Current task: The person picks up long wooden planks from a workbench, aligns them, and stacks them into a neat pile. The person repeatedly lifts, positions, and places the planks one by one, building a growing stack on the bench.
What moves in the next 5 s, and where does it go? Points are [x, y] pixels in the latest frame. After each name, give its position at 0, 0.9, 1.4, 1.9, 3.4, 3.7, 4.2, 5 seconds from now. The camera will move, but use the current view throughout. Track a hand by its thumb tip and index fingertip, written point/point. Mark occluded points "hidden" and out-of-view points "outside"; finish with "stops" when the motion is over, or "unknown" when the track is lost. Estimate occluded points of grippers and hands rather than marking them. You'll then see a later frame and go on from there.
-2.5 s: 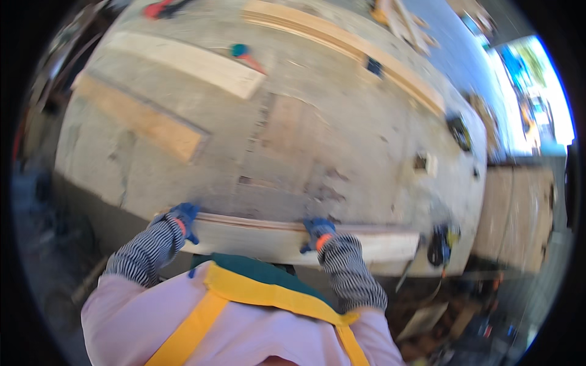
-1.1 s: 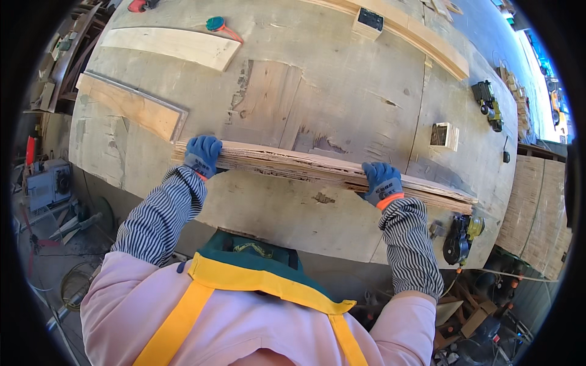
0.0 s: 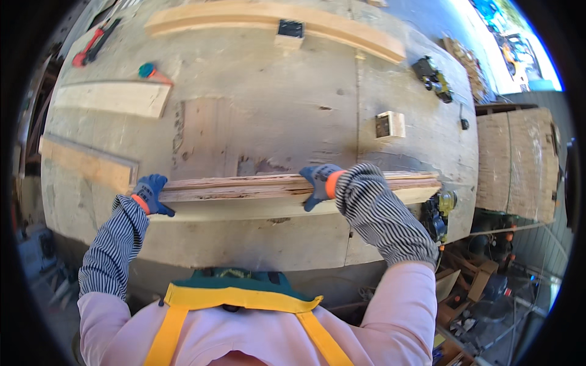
pale whitish plank with nail holes: [270, 203] [287, 175] [290, 172] [279, 172] [281, 177] stops
reddish-brown wide plank: [270, 185] hidden hidden hidden hidden hidden hidden [280, 157]
black-topped plywood block: [390, 125] [390, 125] [390, 125] [390, 125] [312, 135] [308, 133] [320, 216] [314, 213]
left hand: [172, 215]/[165, 182] [172, 181]/[177, 152] [185, 175]/[187, 142] [244, 161]/[236, 140] [249, 163]/[241, 152] stops
right hand: [307, 210]/[304, 177] [271, 196]/[288, 179] [252, 237]/[270, 227] [328, 209]/[344, 200] [322, 133]/[330, 137] [313, 150]/[312, 112] [307, 224]/[343, 214] [300, 223]/[335, 207]

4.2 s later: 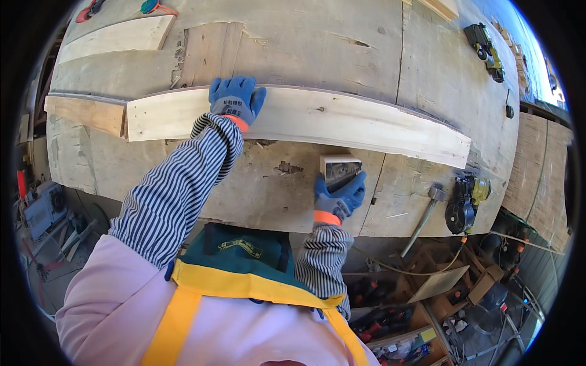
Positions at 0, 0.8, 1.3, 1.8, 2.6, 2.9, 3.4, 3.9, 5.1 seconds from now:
smooth yellowish plank: hidden hidden hidden hidden hidden hidden [76, 127] [71, 127] [106, 102]
thin orange-brown plank: [84, 112] [84, 112] [84, 112] [84, 112] [80, 109] [83, 117] [72, 151] [73, 142] [77, 137]
black-topped plywood block: [340, 172] [333, 166] stops
left hand: [259, 92]/[252, 83] [259, 96]/[252, 83] [258, 101]/[252, 85] [264, 102]/[253, 93] [133, 94]/[110, 107] [127, 115]/[105, 122] [109, 187]/[89, 187] [116, 177]/[99, 175] [89, 99]/[102, 90]
right hand: [322, 179]/[368, 175] [314, 176]/[360, 164] [363, 113]/[387, 98] [356, 113]/[370, 96] [219, 88]/[227, 58] [133, 121]/[128, 97] [130, 173]/[118, 146] [127, 170]/[112, 142] [155, 136]/[170, 129]

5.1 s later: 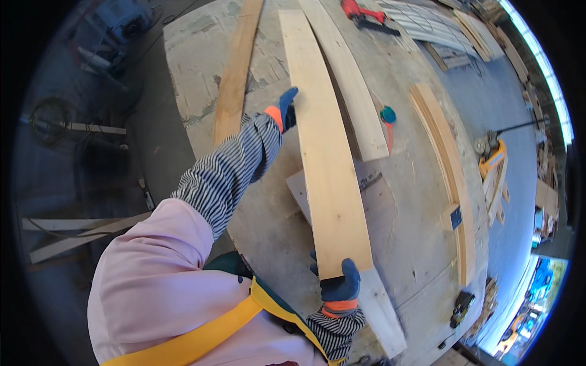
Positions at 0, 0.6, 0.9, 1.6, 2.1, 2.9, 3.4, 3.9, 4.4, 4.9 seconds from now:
smooth yellowish plank: [325, 146] [370, 247] [364, 266] [363, 281] [360, 285] [351, 284] [362, 290] stops
left hand: [303, 93]/[309, 101] [373, 279]/[372, 265] [377, 321]/[378, 310] [305, 191]/[297, 172] [284, 135]/[266, 127] [274, 133]/[263, 133] [282, 135]/[274, 124] [371, 265]/[370, 256] [369, 267]/[364, 259] [368, 266]/[365, 258]
right hand: [355, 263]/[341, 245] [412, 345]/[406, 342] [411, 364]/[409, 362] [406, 349]/[399, 351] [405, 353]/[400, 355] [401, 355]/[396, 356] [404, 359]/[407, 361] [382, 301]/[392, 297] [380, 303]/[389, 299] [378, 304]/[395, 298]

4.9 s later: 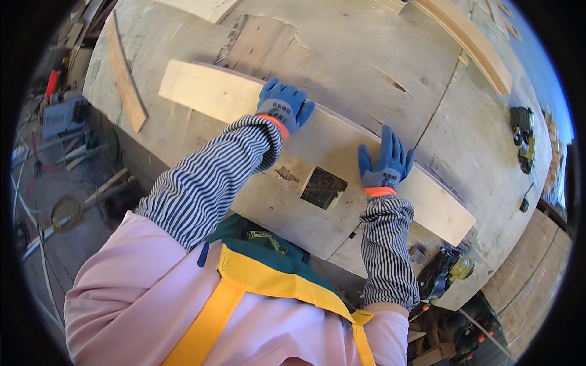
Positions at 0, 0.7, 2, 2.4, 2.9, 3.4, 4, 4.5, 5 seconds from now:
pale whitish plank with nail holes: [331, 123] [331, 123] [331, 123] [331, 123] [331, 123] [325, 120] [366, 53] stops
smooth yellowish plank: [330, 142] [326, 131] [338, 149] [280, 234] [271, 197] [261, 195] [261, 195] [270, 199] [290, 156]
left hand: [307, 106]/[300, 99] [299, 139]/[308, 108] [260, 144]/[289, 102] [221, 223]/[236, 192] [220, 190]/[230, 158] [242, 129]/[273, 88] [254, 100]/[269, 56] [219, 195]/[238, 168] [241, 158]/[267, 127]
right hand: [364, 149]/[386, 130] [341, 202]/[361, 179] [372, 200]/[388, 156] [313, 269]/[318, 234] [319, 230]/[335, 204] [391, 201]/[410, 156] [403, 193]/[429, 158] [343, 252]/[348, 225] [410, 240]/[425, 211]

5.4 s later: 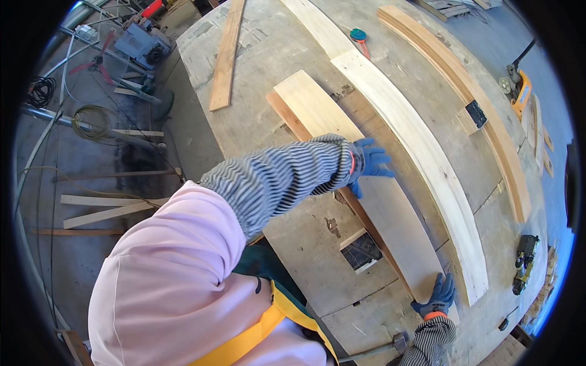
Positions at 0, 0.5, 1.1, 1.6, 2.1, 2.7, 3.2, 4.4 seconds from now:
pale whitish plank with nail holes: [430, 156] [430, 156] [430, 156] [430, 156] [430, 156] [430, 156] [430, 156] [403, 167]
smooth yellowish plank: [377, 188] [370, 185] [362, 179] [363, 179] [361, 178] [372, 211] [378, 217] [366, 203]
left hand: [358, 190]/[389, 168] [279, 83]/[278, 83] [271, 96]/[272, 91] [267, 93]/[268, 91] [269, 97]/[270, 94] [255, 84]/[259, 86] [279, 87]/[277, 73] [371, 178]/[375, 160]
right hand: [413, 306]/[443, 274] [417, 299]/[441, 270] [415, 306]/[438, 274] [417, 300]/[438, 269] [417, 304]/[440, 272] [411, 297]/[432, 266] [415, 283]/[442, 259] [423, 256]/[452, 217]

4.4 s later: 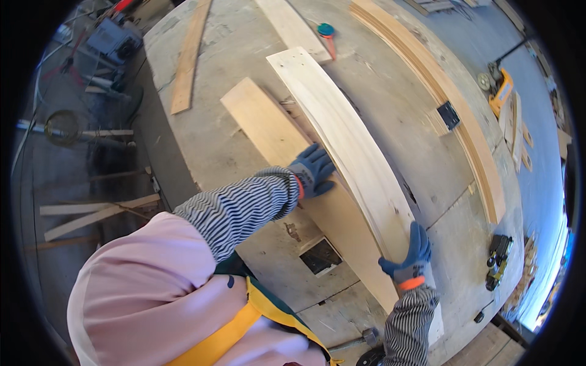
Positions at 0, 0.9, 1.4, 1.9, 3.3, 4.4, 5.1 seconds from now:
pale whitish plank with nail holes: [366, 169] [338, 183] [337, 204] [339, 217] [328, 209] [353, 195] [353, 194]
smooth yellowish plank: [328, 206] [310, 200] hidden hidden hidden hidden hidden
left hand: [331, 183]/[336, 164] [232, 89]/[230, 87] [226, 84]/[227, 85] [216, 74]/[217, 72] [222, 126]/[225, 125] [321, 152]/[319, 154] [337, 175]/[364, 154]
right hand: [384, 261]/[416, 224] [364, 260]/[384, 226] [379, 260]/[403, 239] [415, 322]/[418, 322] [371, 315]/[372, 312] [384, 261]/[381, 258] [384, 249]/[406, 218]

